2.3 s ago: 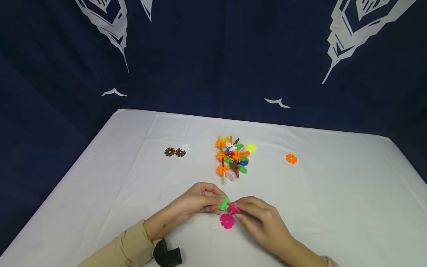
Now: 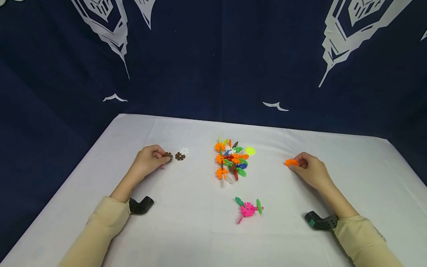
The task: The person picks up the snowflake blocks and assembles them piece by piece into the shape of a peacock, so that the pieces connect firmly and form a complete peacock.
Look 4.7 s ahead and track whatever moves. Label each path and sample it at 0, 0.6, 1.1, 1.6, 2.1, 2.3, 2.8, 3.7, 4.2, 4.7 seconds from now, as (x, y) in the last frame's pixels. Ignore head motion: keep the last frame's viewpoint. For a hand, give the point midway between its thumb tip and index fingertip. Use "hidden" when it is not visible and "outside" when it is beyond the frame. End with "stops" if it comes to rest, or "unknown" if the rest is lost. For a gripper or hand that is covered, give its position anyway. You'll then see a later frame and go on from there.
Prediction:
brown snowflake block: (167, 156) (234, 201) (229, 221) (232, 220) (234, 218) (232, 219) (229, 226) (233, 233) (236, 235) (237, 230)
orange snowflake block: (291, 162) (248, 199) (240, 220) (243, 216) (246, 213) (244, 213) (238, 218) (237, 222) (235, 225) (233, 220)
white snowflake block: (184, 151) (184, 151) (184, 151) (184, 151) (184, 151) (184, 150) (211, 190) (224, 218) (227, 225) (223, 223)
left hand: (173, 159) (238, 198) (238, 218) (240, 216) unknown
right hand: (297, 165) (254, 201) (244, 223) (246, 219) (248, 217) (246, 219) (241, 222) (240, 224) (238, 226) (243, 222)

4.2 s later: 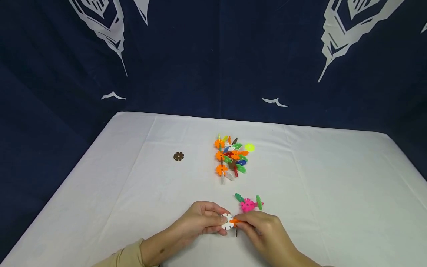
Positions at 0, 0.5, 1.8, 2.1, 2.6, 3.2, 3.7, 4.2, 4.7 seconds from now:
brown snowflake block: (237, 231) (238, 226) (239, 236) (238, 239) (237, 241) (239, 240) (240, 239) (235, 232) (222, 205)
brown snowflake block: (179, 156) (179, 156) (225, 207) (226, 212) (227, 216) (229, 220) (230, 222) (228, 221) (218, 199)
orange snowflake block: (235, 221) (234, 216) (229, 226) (228, 229) (228, 232) (229, 234) (229, 234) (227, 231) (216, 207)
white snowflake block: (228, 221) (223, 220) (222, 236) (222, 240) (222, 244) (225, 247) (226, 247) (222, 240) (213, 215)
left hand: (233, 217) (217, 197) (231, 203) (232, 207) (235, 210) (236, 215) (235, 216) (229, 216) (219, 198)

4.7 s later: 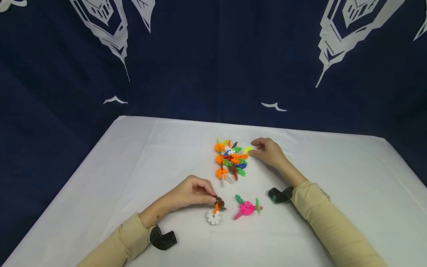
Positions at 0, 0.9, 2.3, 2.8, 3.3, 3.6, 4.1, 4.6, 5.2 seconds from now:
brown snowflake block: (222, 207) (224, 192) (222, 187) (224, 187) stops
brown snowflake block: (218, 201) (218, 191) (216, 184) (204, 171) (204, 178) (213, 181) stops
orange snowflake block: (216, 209) (220, 199) (218, 193) (205, 179) (205, 185) (218, 188) stops
white snowflake block: (213, 217) (220, 208) (217, 203) (205, 188) (204, 191) (210, 195) stops
neon yellow snowflake block: (249, 151) (237, 188) (227, 187) (213, 172) (214, 180) (230, 192) stops
left hand: (219, 201) (221, 194) (219, 187) (206, 174) (207, 181) (207, 181) (219, 161) (222, 160) (224, 155)
right hand: (256, 149) (245, 186) (242, 183) (253, 158) (251, 160) stops

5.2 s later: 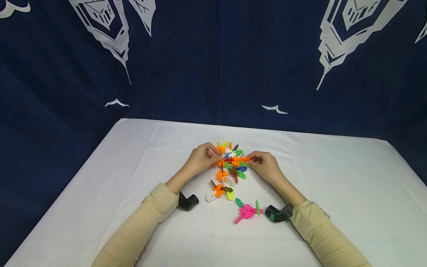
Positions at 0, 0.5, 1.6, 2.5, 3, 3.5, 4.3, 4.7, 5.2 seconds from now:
large multicolored snowflake block assembly: (232, 163) (232, 164) (243, 159) (248, 166) (242, 168) (240, 170) (238, 171) (236, 172) (235, 173)
brown snowflake block: (213, 183) (213, 183) (213, 183) (217, 164) (218, 164) (219, 164) (219, 163) (215, 163) (214, 163)
orange snowflake block: (219, 191) (219, 191) (219, 191) (218, 172) (219, 170) (220, 171) (219, 170) (217, 167) (216, 167)
white snowflake block: (210, 197) (210, 197) (210, 197) (218, 176) (218, 177) (219, 177) (218, 176) (217, 178) (215, 179)
neon yellow snowflake block: (231, 195) (231, 195) (231, 195) (227, 165) stops
left hand: (225, 157) (225, 160) (232, 160) (223, 169) (222, 167) (223, 167) (226, 164) (233, 167) (232, 166)
right hand: (251, 162) (252, 161) (249, 157) (256, 164) (247, 163) (246, 166) (245, 166) (242, 167) (242, 168)

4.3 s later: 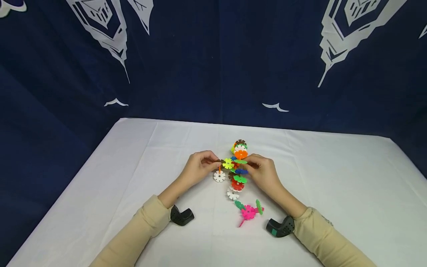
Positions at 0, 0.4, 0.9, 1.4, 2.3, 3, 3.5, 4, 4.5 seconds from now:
pink and green snowflake block assembly: (249, 212) (249, 212) (249, 212) (249, 212) (256, 182) (246, 173) (245, 174) (245, 176) (245, 177)
brown snowflake block: (220, 162) (215, 163) (214, 163) (210, 162) (211, 160) (211, 161) (212, 162) (213, 164) (213, 166)
right hand: (245, 166) (243, 166) (242, 167) (259, 186) (266, 181) (255, 169) (253, 169) (247, 172) (246, 173)

